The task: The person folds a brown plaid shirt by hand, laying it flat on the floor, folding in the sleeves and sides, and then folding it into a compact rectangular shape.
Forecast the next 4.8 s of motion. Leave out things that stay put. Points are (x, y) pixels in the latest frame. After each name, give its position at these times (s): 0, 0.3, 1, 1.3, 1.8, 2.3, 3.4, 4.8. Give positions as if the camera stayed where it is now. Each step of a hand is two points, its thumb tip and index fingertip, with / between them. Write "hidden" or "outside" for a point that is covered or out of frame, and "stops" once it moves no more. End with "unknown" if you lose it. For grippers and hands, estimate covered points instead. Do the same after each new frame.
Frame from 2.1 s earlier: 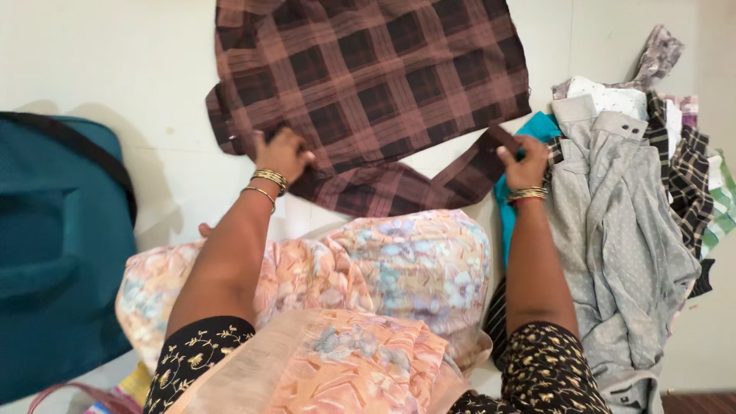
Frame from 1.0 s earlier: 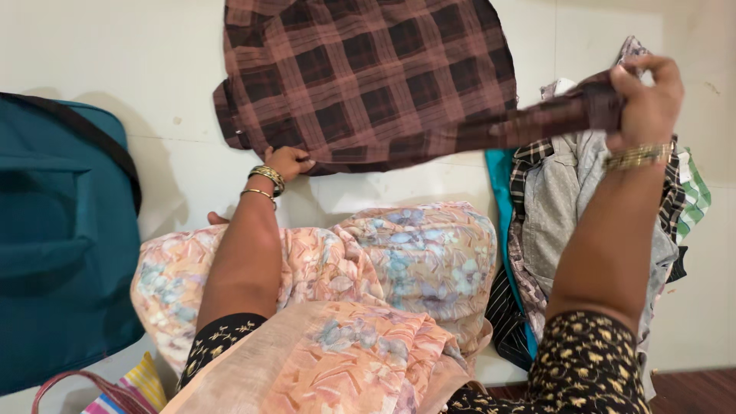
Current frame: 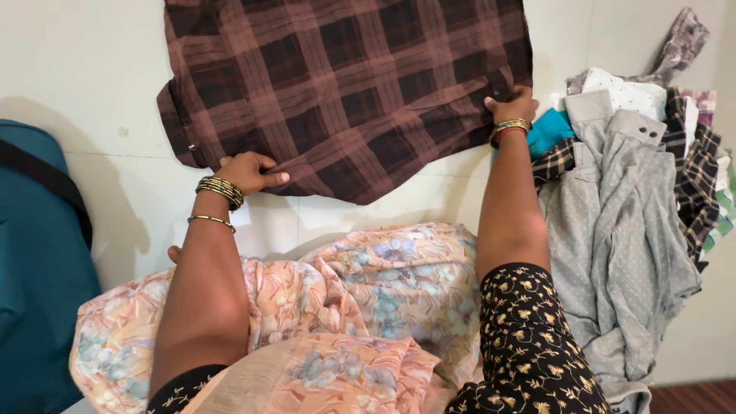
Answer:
brown plaid shirt: (351, 86) (352, 75) (341, 69) (349, 77) (343, 82) (348, 95) (358, 92) (349, 74)
left hand: (287, 180)/(274, 185) (281, 162)/(274, 164) (324, 177)/(322, 135) (323, 180)/(321, 147) (314, 173)/(310, 148) (316, 188)/(299, 142) (319, 186)/(300, 137) unknown
right hand: (488, 102)/(515, 91) (520, 66)/(539, 64) (387, 87)/(404, 65) (369, 118)/(365, 77) (482, 82)/(499, 63) (497, 83)/(517, 74) (511, 63)/(535, 57) (440, 55)/(471, 25)

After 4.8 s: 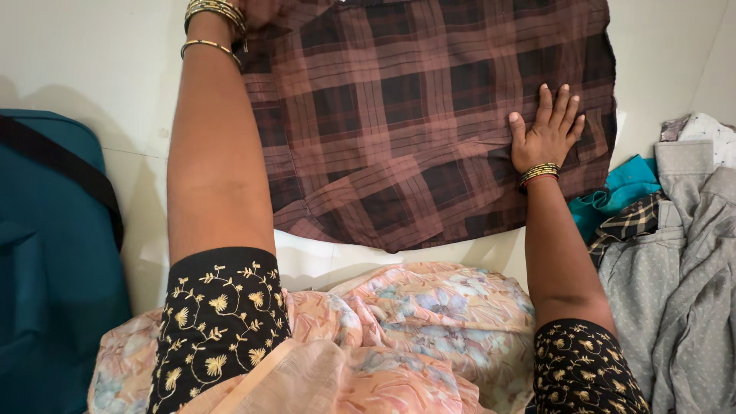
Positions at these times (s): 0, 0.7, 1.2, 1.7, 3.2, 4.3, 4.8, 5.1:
right hand: (513, 112)/(546, 86) (514, 113)/(548, 87) (477, 3)/outside unknown

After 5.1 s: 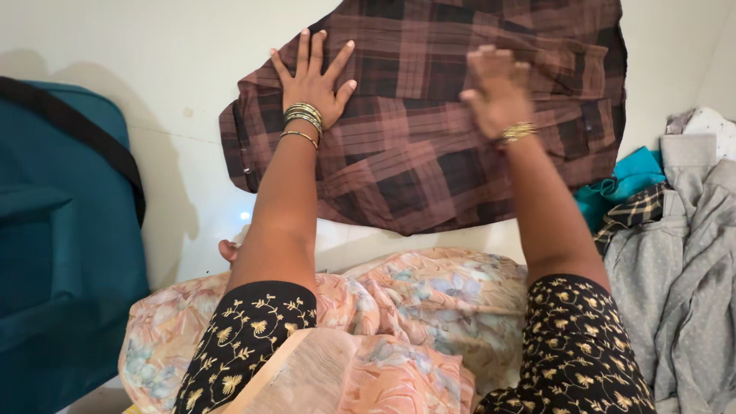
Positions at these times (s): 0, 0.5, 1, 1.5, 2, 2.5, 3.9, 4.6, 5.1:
brown plaid shirt: (428, 106) (423, 111) (425, 118) (421, 118) (422, 119) (422, 112) (416, 119) (417, 128) (416, 130)
left hand: (354, 82)/(349, 43) (355, 79)/(346, 34) (383, 196)/(384, 148) (363, 227)/(376, 184) (363, 230)/(379, 191) (365, 223)/(380, 182) (369, 227)/(380, 185) (313, 222)/(323, 202) (310, 220)/(308, 212)
right hand: (465, 93)/(476, 52) (522, 85)/(553, 57) (522, 86)/(550, 63) (612, 114)/(621, 111) (582, 132)/(596, 131) (434, 189)/(446, 146) (545, 221)/(562, 182) (553, 221)/(558, 205) (552, 231)/(552, 219)

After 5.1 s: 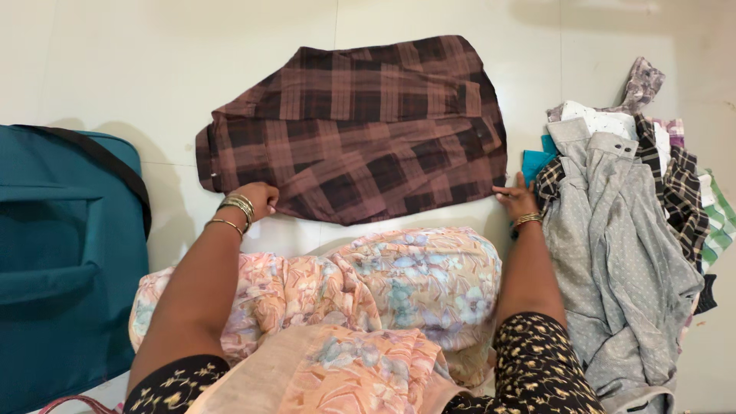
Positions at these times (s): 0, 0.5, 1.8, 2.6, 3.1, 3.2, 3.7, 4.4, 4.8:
brown plaid shirt: (359, 129) (368, 138) (359, 133) (363, 116) (357, 123) (353, 126) (360, 128) (354, 137) (357, 161)
left hand: (271, 213)/(269, 206) (268, 181)/(262, 175) (374, 173)/(375, 145) (375, 161)/(369, 121) (373, 170)/(367, 131) (370, 179)/(366, 140) (159, 86)/(121, 84) (287, 86)/(282, 73) (296, 150)/(291, 146)
right hand: (490, 196)/(488, 185) (513, 130)/(517, 128) (491, 119)/(501, 120) (375, 132)/(380, 96) (457, 116)/(478, 89) (457, 127)/(477, 99) (558, 93)/(593, 80) (476, 60)/(473, 55) (492, 131)/(487, 126)

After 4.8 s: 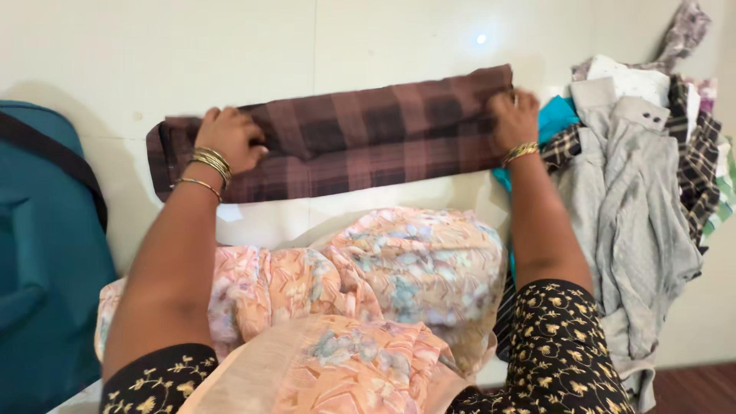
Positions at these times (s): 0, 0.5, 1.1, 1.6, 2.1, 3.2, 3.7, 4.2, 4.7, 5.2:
brown plaid shirt: (339, 140) (350, 136) (342, 125) (361, 116) (358, 109) (354, 93) (359, 92) (357, 92) (350, 104) (340, 103)
left hand: (263, 141)/(258, 135) (346, 134)/(326, 98) (343, 122)/(320, 80) (342, 111)/(318, 67) (199, 121)/(176, 83) (161, 136)/(164, 105) (171, 111)/(160, 69) (166, 101)/(141, 72) (333, 95)/(313, 60) (332, 92)/(309, 56)
right hand: (499, 112)/(493, 105) (447, 80)/(452, 67) (508, 89)/(534, 71) (360, 121)/(364, 78) (361, 117)/(367, 77) (356, 103)/(367, 64) (358, 105)/(367, 67) (357, 106)/(366, 66) (356, 109)/(365, 67) (502, 63)/(508, 50)

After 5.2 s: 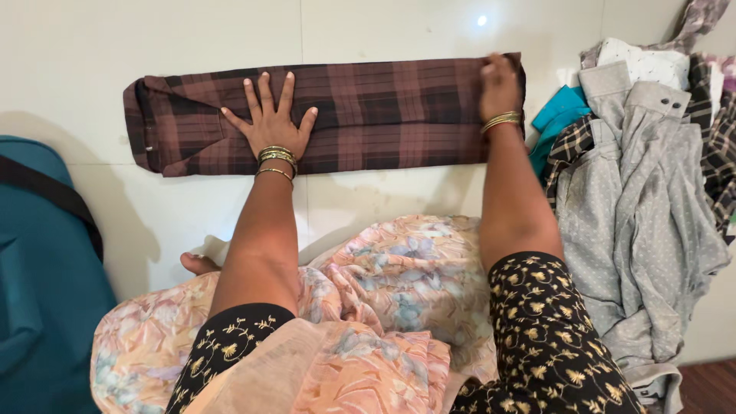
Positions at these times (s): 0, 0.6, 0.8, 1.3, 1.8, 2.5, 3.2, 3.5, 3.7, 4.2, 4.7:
brown plaid shirt: (328, 117) (340, 115) (341, 114) (339, 112) (341, 110) (338, 105) stops
left hand: (314, 110)/(289, 76) (315, 106)/(288, 72) (314, 106)/(288, 72) (315, 104)/(289, 71) (314, 101)/(286, 68) (310, 96)/(278, 65) stops
right hand: (486, 67)/(491, 54) (500, 72)/(506, 62) (520, 64)/(528, 67) (543, 60)/(546, 65) (527, 75)/(534, 72) (544, 37)/(546, 38) (399, 82)/(411, 39) (457, 63)/(483, 27) (468, 58)/(497, 26) (475, 52)/(503, 25) (449, 43)/(486, 22)

